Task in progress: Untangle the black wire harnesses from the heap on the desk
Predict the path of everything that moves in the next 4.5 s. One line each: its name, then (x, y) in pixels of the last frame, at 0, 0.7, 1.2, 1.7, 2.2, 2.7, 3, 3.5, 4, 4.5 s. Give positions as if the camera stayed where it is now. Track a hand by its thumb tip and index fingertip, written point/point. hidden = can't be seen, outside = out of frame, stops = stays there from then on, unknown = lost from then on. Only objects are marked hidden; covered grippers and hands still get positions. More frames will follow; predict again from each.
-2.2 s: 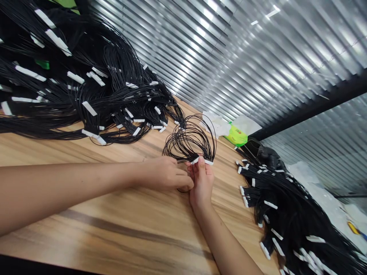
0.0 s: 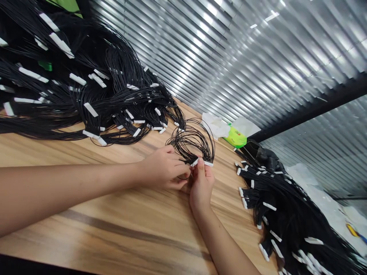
left hand: (186, 176)/(184, 174) (182, 206)/(193, 210) (187, 199)/(180, 190) (184, 163)/(194, 156) (184, 160)/(187, 156) (185, 159)/(181, 158) (189, 188)/(182, 182) (185, 176)/(187, 178) (184, 163)/(193, 155) (185, 159)/(184, 154)
right hand: (201, 158)/(194, 163) (201, 158)/(193, 160) (202, 158)/(196, 161) (203, 158)/(197, 161) (199, 158)/(192, 160) (195, 159)/(189, 160) (201, 158)/(194, 161) (201, 157)/(195, 159) (200, 157)/(194, 161) (193, 158)/(186, 158)

